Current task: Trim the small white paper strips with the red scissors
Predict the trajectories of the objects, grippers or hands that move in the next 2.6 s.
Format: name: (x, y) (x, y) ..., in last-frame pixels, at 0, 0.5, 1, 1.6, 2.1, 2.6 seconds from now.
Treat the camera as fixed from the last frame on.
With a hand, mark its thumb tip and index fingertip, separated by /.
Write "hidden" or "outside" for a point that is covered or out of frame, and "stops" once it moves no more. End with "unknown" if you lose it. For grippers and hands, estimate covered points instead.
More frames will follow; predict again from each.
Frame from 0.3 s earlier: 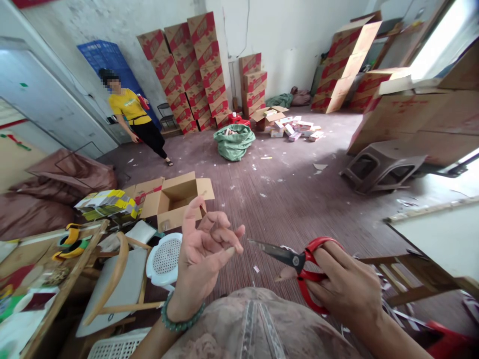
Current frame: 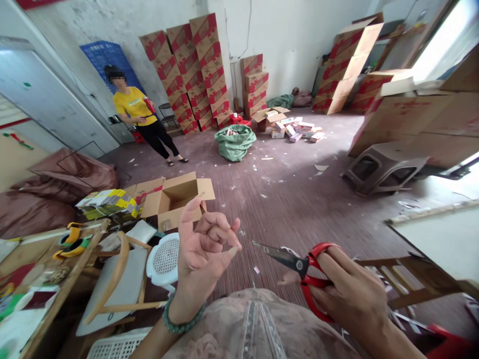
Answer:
red-handled scissors: (303, 266) (301, 265) (299, 260) (301, 252) (301, 252) (290, 258)
left hand: (241, 246)/(205, 199) (241, 247)/(203, 201) (243, 244)/(206, 199) (247, 239)/(210, 191) (254, 234)/(221, 189) (230, 238)/(228, 192)
right hand: (312, 264)/(319, 273) (311, 265)/(319, 267) (313, 260)/(319, 265) (311, 250)/(320, 254) (314, 250)/(320, 254) (302, 264)/(303, 267)

